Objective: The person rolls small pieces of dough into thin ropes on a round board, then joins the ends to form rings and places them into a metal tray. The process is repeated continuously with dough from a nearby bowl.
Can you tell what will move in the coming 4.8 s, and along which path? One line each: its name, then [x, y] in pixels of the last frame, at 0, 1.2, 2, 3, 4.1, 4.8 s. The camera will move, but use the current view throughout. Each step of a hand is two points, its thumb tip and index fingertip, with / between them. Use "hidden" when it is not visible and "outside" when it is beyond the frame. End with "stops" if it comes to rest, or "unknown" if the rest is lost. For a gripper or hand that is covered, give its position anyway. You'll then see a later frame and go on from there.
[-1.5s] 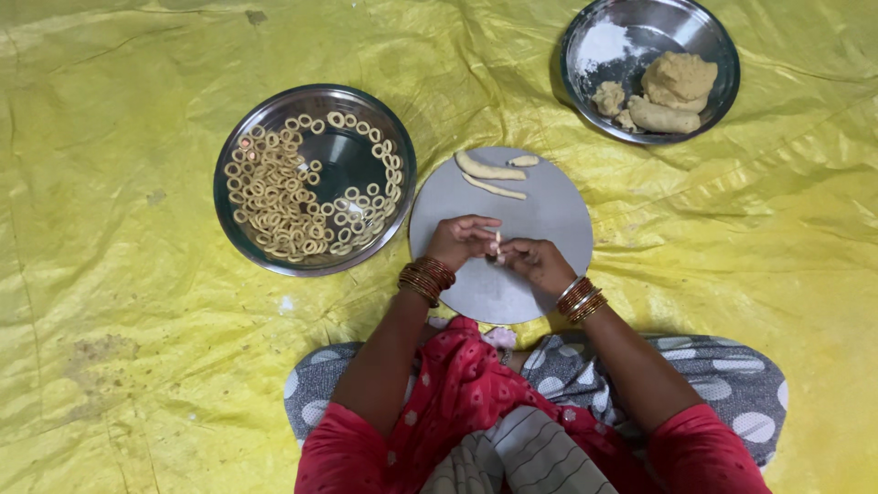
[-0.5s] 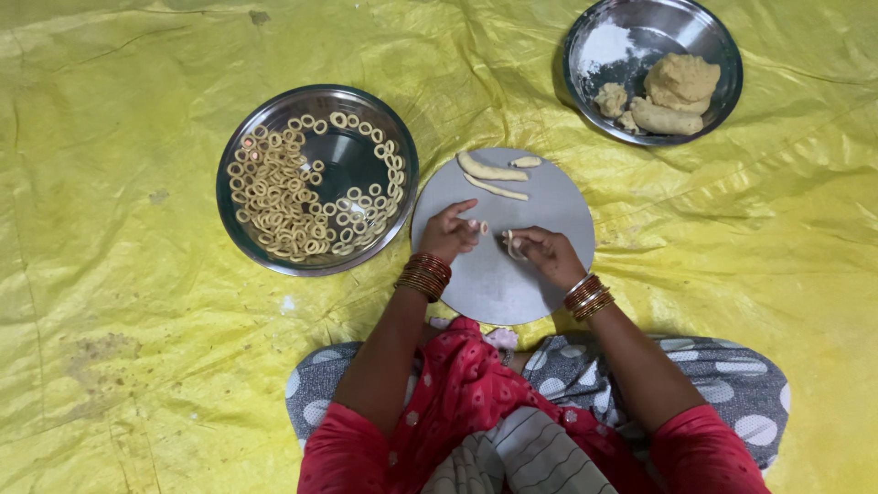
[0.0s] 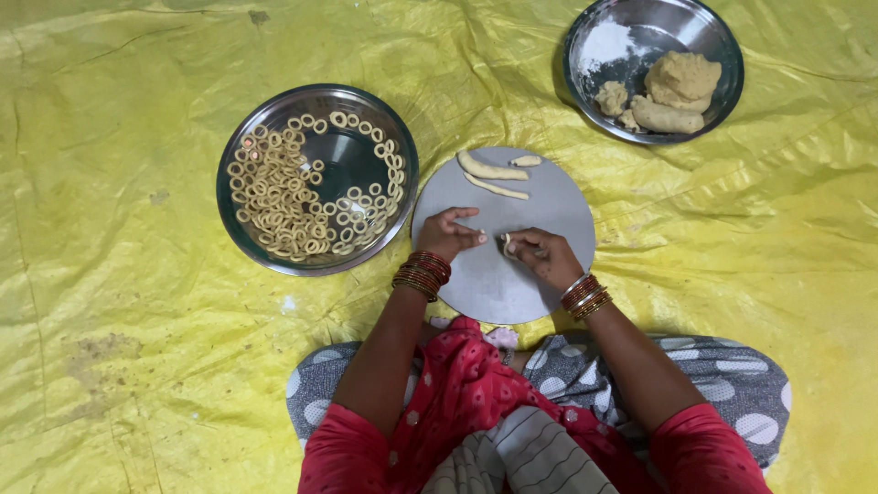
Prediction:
small dough ring: [481, 237] [358, 167] stops
small dough ring: hidden hidden hidden hidden [498, 240] [398, 177]
left hand: [482, 241]/[476, 215] [506, 251]/[506, 247] [481, 248]/[481, 242] [503, 244]/[509, 238] [497, 245]/[493, 221] [399, 184]/[378, 153]
right hand: [512, 250]/[506, 238] [504, 257]/[505, 252] [522, 242]/[513, 231] [517, 243]/[504, 247] [525, 236]/[514, 233] [526, 242]/[515, 237]

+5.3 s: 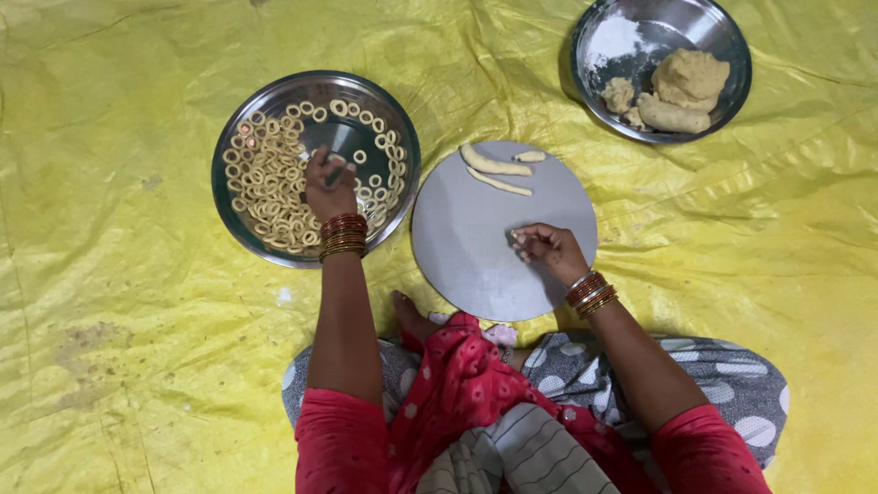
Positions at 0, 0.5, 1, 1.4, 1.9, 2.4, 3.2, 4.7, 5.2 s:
thin dough strand shaped into a ring: [514, 237] [514, 237] [522, 229] [519, 232] [517, 232] [526, 227] [517, 227] hidden [548, 215]
left hand: [343, 165]/[327, 148] [319, 164]/[306, 142] [324, 183]/[297, 152] [313, 174]/[294, 157] [320, 173]/[312, 162] [293, 171]/[278, 156] [313, 205]/[293, 181] [431, 206]/[433, 195] [439, 211]/[441, 202]
right hand: [526, 241]/[515, 234] [523, 242]/[513, 235] [532, 239]/[523, 225] [530, 241]/[521, 226] [528, 241]/[520, 226] [532, 237]/[524, 219] [493, 254]/[529, 206] [468, 269]/[505, 222] [564, 235]/[580, 216]

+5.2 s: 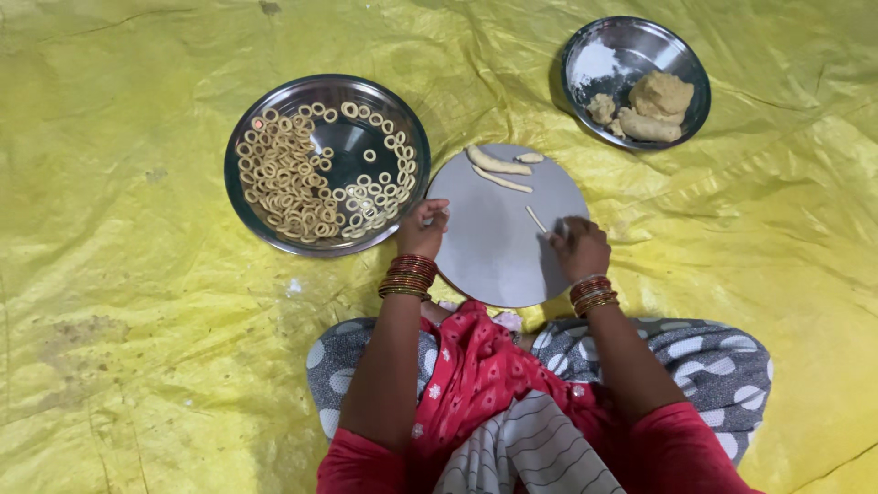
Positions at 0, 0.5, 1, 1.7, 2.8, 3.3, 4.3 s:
thin dough strand shaped into a ring: [538, 221] [524, 238] [515, 245] [512, 246] [508, 245] [504, 249] [494, 243]
left hand: [447, 209]/[447, 202] [492, 251]/[497, 219] [495, 250]/[503, 244] [501, 250]/[505, 238] [505, 249]/[515, 230] [489, 247]/[495, 220] [474, 241]/[478, 231]
right hand: [552, 238]/[565, 223] [535, 240]/[532, 237] [537, 243]/[531, 235] [526, 249]/[521, 240] [515, 253]/[510, 247] [530, 242]/[524, 239] [510, 268]/[500, 252]

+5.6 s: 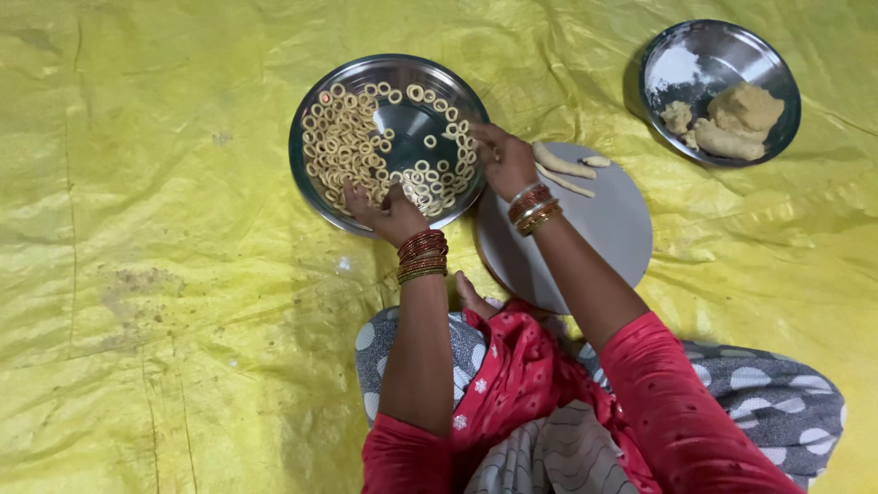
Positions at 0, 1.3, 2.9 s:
left hand: [396, 183]/[345, 179] [438, 183]/[415, 169] [536, 349]/[521, 324]
right hand: [480, 148]/[474, 131] [644, 299]/[649, 289] unknown

